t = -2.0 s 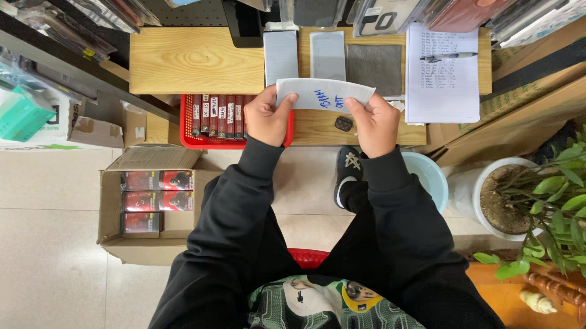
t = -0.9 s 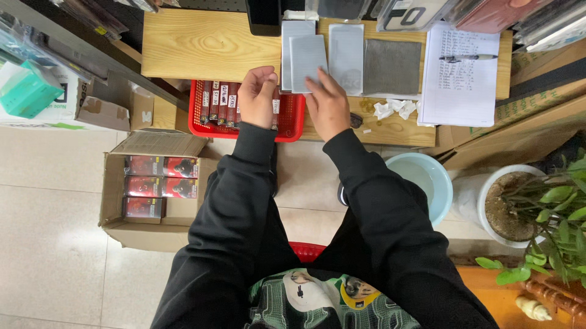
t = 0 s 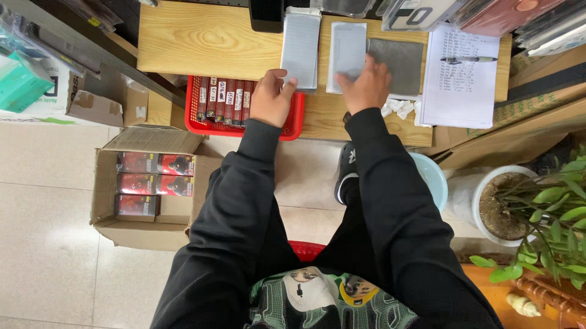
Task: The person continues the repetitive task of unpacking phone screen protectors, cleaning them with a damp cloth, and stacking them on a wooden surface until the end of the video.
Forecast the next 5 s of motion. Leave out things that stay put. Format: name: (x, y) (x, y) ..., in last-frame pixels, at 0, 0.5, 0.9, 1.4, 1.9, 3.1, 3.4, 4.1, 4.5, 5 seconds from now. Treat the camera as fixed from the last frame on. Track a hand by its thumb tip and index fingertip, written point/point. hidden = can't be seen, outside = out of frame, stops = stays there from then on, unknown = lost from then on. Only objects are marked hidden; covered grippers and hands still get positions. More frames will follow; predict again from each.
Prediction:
white sleeve with gray logo: (347, 57) (354, 56) (328, 87) (334, 100) (337, 102) (379, 158) (379, 164) (363, 155) (354, 122) (338, 108)
black glass screen protector: hidden hidden hidden hidden (337, 48) (401, 108) (442, 97) (365, 134) (345, 124) (329, 111)
left hand: (294, 82)/(287, 79) (301, 89)/(289, 77) (306, 61)/(306, 69) (311, 68)/(355, 85) (308, 75)/(355, 98) (361, 145)/(395, 157) (366, 155)/(397, 164) (344, 118)/(387, 129) (324, 101)/(368, 104) (308, 87)/(348, 91)
right hand: (337, 77)/(368, 58) (347, 78)/(366, 71) (338, 115)/(338, 117) (326, 131)/(327, 146) (332, 135)/(326, 139) (440, 77)/(403, 68) (507, 69)/(473, 51) (399, 88)/(368, 86) (395, 105)/(381, 68) (339, 145)/(324, 105)

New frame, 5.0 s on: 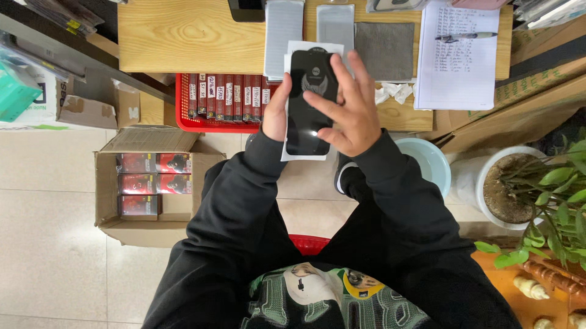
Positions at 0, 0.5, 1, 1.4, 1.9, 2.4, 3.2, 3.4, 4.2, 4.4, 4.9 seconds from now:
white sleeve with gray logo: (311, 101) (281, 84) (323, 114) (289, 89) (318, 109) (323, 117) (310, 99) (295, 86) (275, 77) (282, 82) (274, 79)
black glass screen protector: (311, 102) (285, 83) (324, 116) (292, 87) (319, 111) (325, 120) (313, 102) (296, 89) (277, 77) (287, 81) (276, 78)
left hand: (287, 79)/(330, 81) (253, 62)/(300, 57) (308, 88)/(345, 96) (261, 63)/(309, 62) (301, 85)/(322, 82) (318, 98)/(342, 84) (290, 74)/(325, 81) (271, 64)/(308, 61) (240, 55)/(295, 46) (251, 61)/(298, 51) (237, 57)/(283, 44)
right hand: (321, 139)/(305, 97) (294, 179)/(271, 144) (354, 110)/(349, 59) (291, 180)/(270, 144) (322, 138)/(305, 94) (329, 130)/(328, 75) (344, 130)/(339, 75) (329, 154)/(316, 103) (313, 173)/(291, 129) (306, 178)/(285, 134) (326, 161)/(306, 122)

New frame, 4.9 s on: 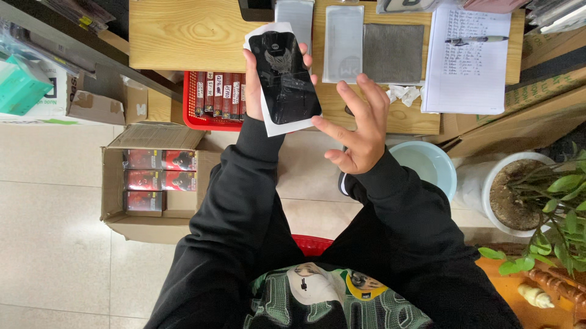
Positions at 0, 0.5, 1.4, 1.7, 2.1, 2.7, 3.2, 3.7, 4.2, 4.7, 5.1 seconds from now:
white sleeve with gray logo: (282, 80) (298, 89) (310, 101) (299, 97) (321, 114) (322, 97) (312, 101) (299, 88) (297, 85) (303, 83) (310, 84)
black glass screen protector: (285, 78) (304, 88) (313, 103) (301, 98) (323, 117) (323, 119) (346, 97) (377, 101) (377, 88) (376, 84) (387, 83)
left hand: (246, 56)/(292, 44) (280, 61)/(305, 56) (291, 79)/(331, 74) (275, 67)/(321, 70) (313, 85)/(344, 89) (324, 88)/(326, 63) (293, 76)/(311, 83) (267, 64)/(277, 70) (279, 65)/(283, 71) (300, 74)/(297, 76) (306, 83)/(303, 66)
right hand: (333, 161)/(313, 123) (316, 181)/(295, 142) (325, 158)/(312, 110) (303, 171)/(282, 136) (337, 134)/(320, 91) (321, 111)/(348, 68) (357, 92)/(354, 61) (412, 104)/(367, 80) (411, 85)/(371, 68) (407, 75)/(364, 62) (409, 83)/(389, 58)

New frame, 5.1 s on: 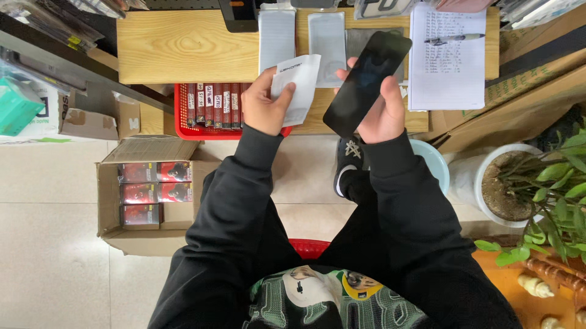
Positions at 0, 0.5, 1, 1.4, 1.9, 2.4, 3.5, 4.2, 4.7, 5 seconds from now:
white sleeve with gray logo: (295, 90) (306, 107) (309, 101) (309, 105) (312, 109) (312, 107) (327, 151) (322, 141) (310, 114) (306, 89)
black glass screen protector: (367, 84) (356, 91) (382, 74) (378, 73) (372, 75) (360, 75) (374, 92) (331, 99) hidden hidden
left hand: (291, 89)/(287, 72) (307, 92)/(306, 93) (315, 101)/(317, 101) (320, 103)/(320, 101) (324, 106)/(325, 104) (325, 107)/(325, 109) (344, 133)/(345, 127) (335, 115)/(331, 111) (305, 86)/(302, 84) (299, 85)/(280, 62)
right hand: (388, 83)/(368, 60) (363, 92)/(369, 54) (404, 68)/(419, 41) (391, 66)/(417, 45) (371, 71)/(418, 45) (365, 79)/(399, 43) (437, 49)/(397, 56) (350, 76)/(319, 85) (310, 119)/(313, 99) (321, 114)/(321, 110)

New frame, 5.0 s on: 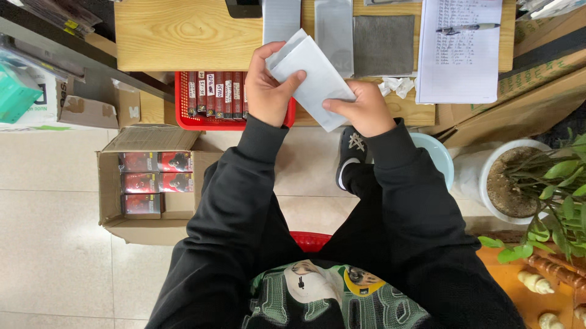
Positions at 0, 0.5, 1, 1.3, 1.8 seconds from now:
white sleeve with gray logo: (311, 80) (319, 69) (329, 79) (329, 71) (320, 65)
left hand: (303, 76)/(285, 52) (293, 72)/(268, 41) (326, 87)/(292, 77) (305, 73)/(298, 62) (293, 67)/(288, 51)
right hand: (326, 107)/(326, 103) (348, 82)/(355, 77) (330, 84)/(373, 68) (351, 80)/(369, 62) (339, 90)/(387, 36)

